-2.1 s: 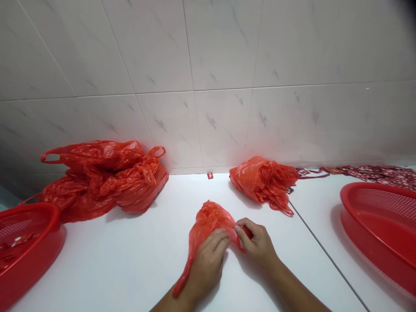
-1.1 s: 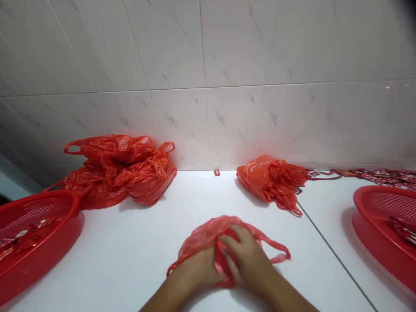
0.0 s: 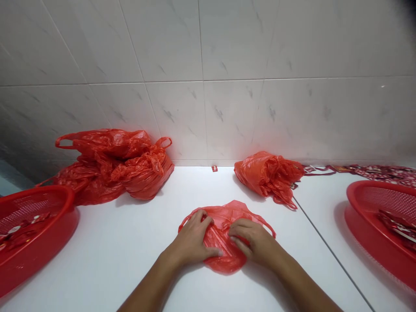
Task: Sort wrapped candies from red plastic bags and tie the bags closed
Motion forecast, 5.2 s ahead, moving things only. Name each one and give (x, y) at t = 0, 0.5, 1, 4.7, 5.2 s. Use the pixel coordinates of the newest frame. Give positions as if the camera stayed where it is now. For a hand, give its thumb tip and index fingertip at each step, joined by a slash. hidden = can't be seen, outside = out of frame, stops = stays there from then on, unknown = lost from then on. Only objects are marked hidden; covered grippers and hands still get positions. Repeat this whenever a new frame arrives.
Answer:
handful of wrapped candies: (398, 227) (398, 227) (398, 227) (387, 227) (401, 221)
left hand: (219, 249)/(214, 235) (216, 241)/(209, 229) (215, 261)/(217, 224) (216, 247)/(216, 217) (216, 249)/(217, 218)
right hand: (236, 238)/(226, 240) (246, 270)/(231, 225) (244, 264)/(231, 223) outside unknown

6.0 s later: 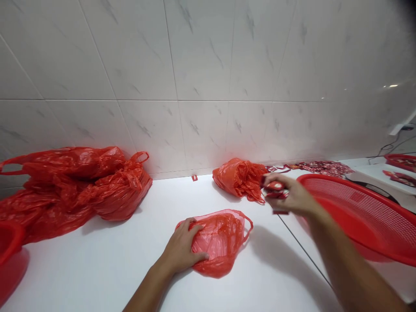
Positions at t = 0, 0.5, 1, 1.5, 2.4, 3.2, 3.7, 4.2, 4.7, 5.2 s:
red plastic bag: (218, 242) (210, 251) stops
handful of wrapped candies: (276, 191) (223, 235) (230, 231) (220, 238) (222, 233) (221, 235) (219, 239) (216, 234) (213, 245) (210, 251)
left hand: (204, 256)/(203, 229) (205, 237)/(211, 221) (193, 239)/(194, 224) (210, 245)/(212, 227) (218, 249)/(214, 242) (205, 239)/(205, 226) (201, 230)/(205, 231) (215, 246)/(215, 230) (195, 235)/(197, 240) (202, 235)/(210, 233)
right hand: (267, 198)/(265, 188) (224, 248)/(217, 233) (228, 243)/(223, 228) (217, 246)/(219, 229) (221, 227)/(227, 215) (222, 223)/(228, 212) unknown

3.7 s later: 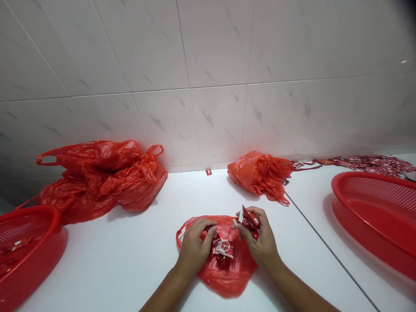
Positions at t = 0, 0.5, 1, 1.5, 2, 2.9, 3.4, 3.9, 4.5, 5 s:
red plastic bag: (222, 260) (222, 260) (222, 260) (222, 260) (222, 260) (220, 237) (220, 229) (212, 231) (231, 245) (221, 246)
handful of wrapped candies: (234, 240) (230, 236) (228, 246) (223, 253) (219, 255) (219, 233) (218, 223) (213, 226) hidden hidden
left hand: (214, 229)/(218, 229) (230, 249)/(229, 231) (208, 233)/(210, 238) (215, 235)/(223, 233) (210, 228)/(213, 229) (197, 218)/(186, 205) unknown

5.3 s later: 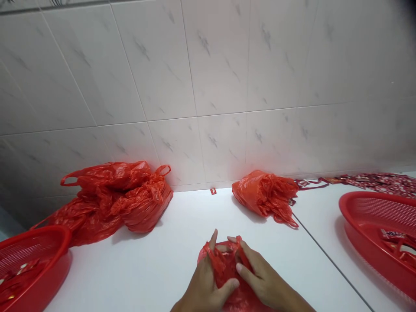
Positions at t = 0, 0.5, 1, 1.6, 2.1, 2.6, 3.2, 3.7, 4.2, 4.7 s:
red plastic bag: (231, 276) (236, 293) (238, 299) (242, 293) (240, 298) (243, 293) (239, 294) (241, 298) (224, 240) (225, 257)
left hand: (237, 281)/(230, 238) (234, 296)/(242, 248) (235, 300)/(251, 254) (235, 276)/(237, 248) (231, 262)/(236, 270) (231, 281)/(234, 249) (228, 252)/(239, 252) (233, 257)/(230, 270) (187, 228)/(186, 235) (198, 231)/(198, 232)
right hand: (237, 264)/(228, 243) (232, 307)/(224, 282) (226, 283)/(218, 280) (241, 249)/(240, 274) (239, 249)/(234, 272) (239, 264)/(239, 274) (245, 267)/(237, 266) (240, 261)/(231, 247) (253, 234)/(249, 250) (254, 231)/(246, 221)

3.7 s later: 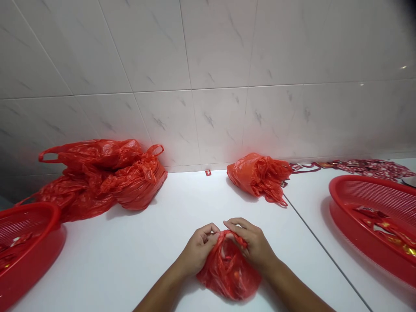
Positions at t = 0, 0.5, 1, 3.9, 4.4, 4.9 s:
red plastic bag: (228, 267) (214, 217) (213, 233) hidden hidden hidden
left hand: (222, 232)/(219, 243) (179, 207)/(177, 213) (189, 209)/(189, 211) unknown
right hand: (229, 236)/(221, 224) (243, 213)/(238, 226) (244, 210)/(237, 201) (245, 206)/(245, 202) (274, 200)/(274, 200) (269, 194)/(266, 190)

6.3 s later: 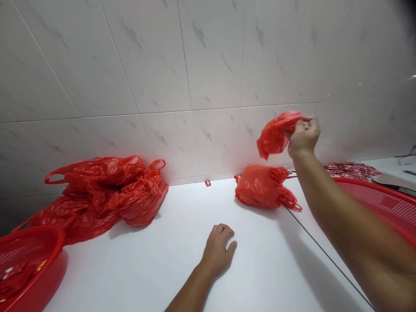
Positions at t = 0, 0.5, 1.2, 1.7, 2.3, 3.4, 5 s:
red plastic bag: (276, 134) (219, 227) (225, 225) (222, 225) (243, 224) (235, 225) (236, 235)
left hand: (233, 244)/(236, 238) (203, 216)/(215, 213) (204, 225)/(195, 209) (225, 235)/(228, 224) (211, 224)/(211, 218) (230, 235)/(231, 227) (224, 239)/(222, 230)
right hand: (302, 115)/(297, 114) (238, 244)/(243, 249) (251, 221)/(246, 214) (249, 219)/(241, 217) (275, 212)/(273, 214) (252, 227)/(244, 228) (250, 236)/(250, 232)

